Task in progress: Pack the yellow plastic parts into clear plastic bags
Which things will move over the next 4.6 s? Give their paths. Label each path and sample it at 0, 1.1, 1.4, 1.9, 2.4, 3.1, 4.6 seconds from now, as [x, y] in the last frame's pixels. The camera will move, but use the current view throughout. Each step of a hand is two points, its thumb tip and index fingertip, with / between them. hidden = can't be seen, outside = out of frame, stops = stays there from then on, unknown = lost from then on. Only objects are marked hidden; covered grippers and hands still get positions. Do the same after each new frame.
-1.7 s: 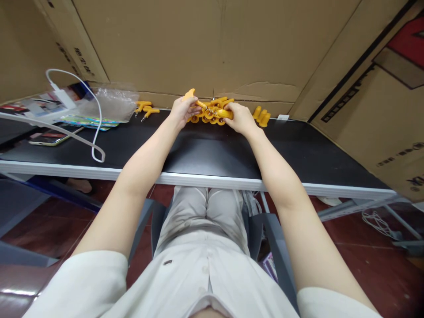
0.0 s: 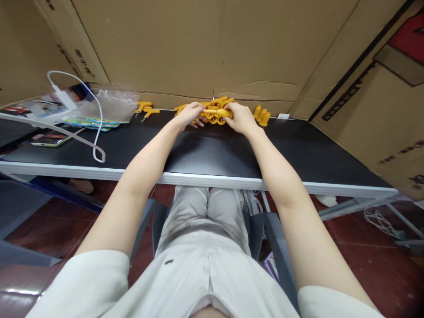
left hand: [206, 114]/[203, 109] [198, 120]/[203, 110] [198, 119]/[202, 109] [197, 118]/[201, 108] [197, 117]/[202, 107] [199, 118]/[203, 107] [204, 116]/[204, 108]
right hand: [221, 119]/[220, 111] [217, 118]/[216, 111] [215, 116]/[219, 106] [221, 103]/[228, 112] [219, 111]/[224, 109] [225, 91]/[222, 113] [224, 94]/[223, 113]

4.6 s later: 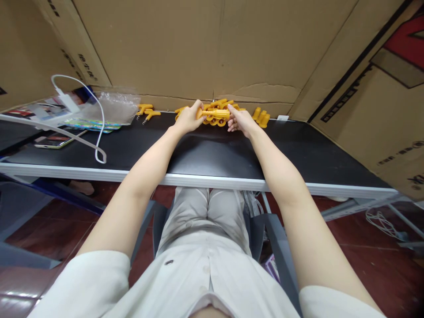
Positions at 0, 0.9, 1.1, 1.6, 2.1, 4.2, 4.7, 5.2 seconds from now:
yellow T-handle corkscrew: [203, 112] [203, 111] [203, 112] [203, 112] [204, 111] hidden [222, 103] [222, 103]
yellow plastic corkscrew sleeve: [222, 114] [222, 112] [222, 112] [222, 112] [223, 112] hidden [214, 110] [214, 110]
left hand: [204, 118]/[204, 110] [203, 118]/[203, 110] [204, 118]/[203, 109] [203, 119]/[204, 110] [205, 119]/[206, 109] [201, 118]/[201, 121] stops
right hand: [224, 96]/[223, 115] [220, 105]/[225, 113] [220, 103]/[226, 113] [222, 101]/[225, 112] [225, 99]/[226, 111] unknown

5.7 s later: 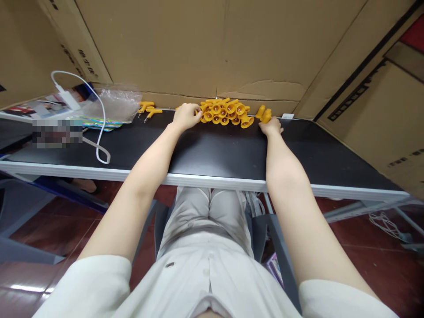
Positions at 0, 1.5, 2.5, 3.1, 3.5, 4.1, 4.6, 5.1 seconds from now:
yellow T-handle corkscrew: [153, 111] [163, 118] [164, 119] [176, 97] [195, 103] [197, 107] [197, 107] [200, 108]
yellow plastic corkscrew sleeve: [270, 125] [270, 126] [270, 124] [258, 93] [237, 101] [230, 109] [229, 110] [225, 110]
left hand: [198, 112]/[199, 113] [177, 124]/[170, 116] [168, 125]/[166, 118] [183, 102]/[180, 95] [196, 107]/[196, 99] [194, 112]/[197, 102] [193, 112]/[197, 104] [197, 113]/[200, 105]
right hand: [258, 125]/[268, 119] [258, 125]/[265, 121] [260, 127]/[266, 119] [255, 99]/[256, 92] [235, 108]/[234, 100] [226, 115]/[227, 107] [226, 117]/[228, 109] [222, 117]/[223, 109]

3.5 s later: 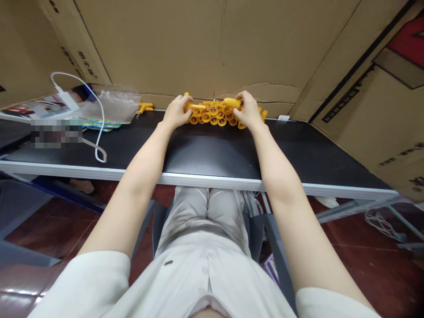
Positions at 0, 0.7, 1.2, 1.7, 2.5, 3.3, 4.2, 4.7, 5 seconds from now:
yellow T-handle corkscrew: [193, 105] [195, 108] [195, 108] [198, 110] stops
yellow plastic corkscrew sleeve: [233, 103] [226, 110] [225, 111] [222, 112] [218, 112] [219, 107] stops
left hand: [194, 109]/[194, 101] [192, 114]/[195, 104] [191, 114]/[195, 105] [194, 114]/[198, 107] [195, 117]/[199, 109] [196, 113]/[198, 108] stops
right hand: [232, 110]/[231, 102] [223, 117]/[224, 109] [224, 118]/[225, 111] [220, 118]/[221, 111] [213, 119]/[218, 110] [224, 91]/[219, 112] [217, 98]/[222, 113] [218, 96]/[222, 109] [220, 93]/[222, 109]

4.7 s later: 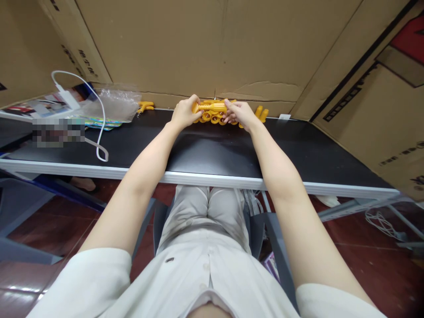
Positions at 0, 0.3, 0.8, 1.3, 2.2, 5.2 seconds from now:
yellow T-handle corkscrew: [199, 107] [200, 108] [200, 107] [201, 108] [200, 103] [219, 99]
left hand: [200, 113]/[200, 105] [200, 113]/[201, 105] [200, 113]/[201, 105] [200, 114]/[202, 106] [205, 113]/[204, 97] unknown
right hand: [219, 94]/[223, 108] [221, 92]/[223, 108] [219, 100]/[225, 105] [221, 90]/[224, 107] [223, 91]/[222, 99] [259, 118]/[260, 111]

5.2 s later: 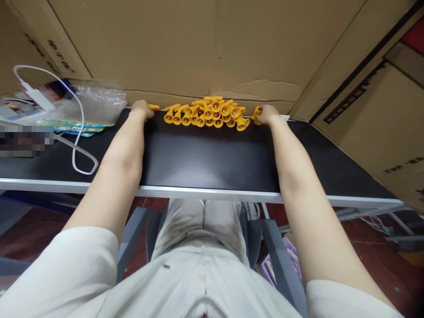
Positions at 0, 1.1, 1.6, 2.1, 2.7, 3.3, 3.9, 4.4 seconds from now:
yellow T-handle corkscrew: hidden [163, 75] hidden hidden [186, 103] [187, 105] [196, 117] [197, 118]
yellow plastic corkscrew sleeve: [258, 114] [260, 111] [241, 95] [221, 132] [222, 124] [217, 125] [218, 122] [219, 118]
right hand: [256, 119]/[258, 111] [255, 110]/[259, 105] [231, 88]/[241, 91] [214, 132]/[221, 129] [219, 131]/[220, 123] [214, 130]/[215, 125] [213, 126]/[213, 118] [212, 124]/[214, 112]

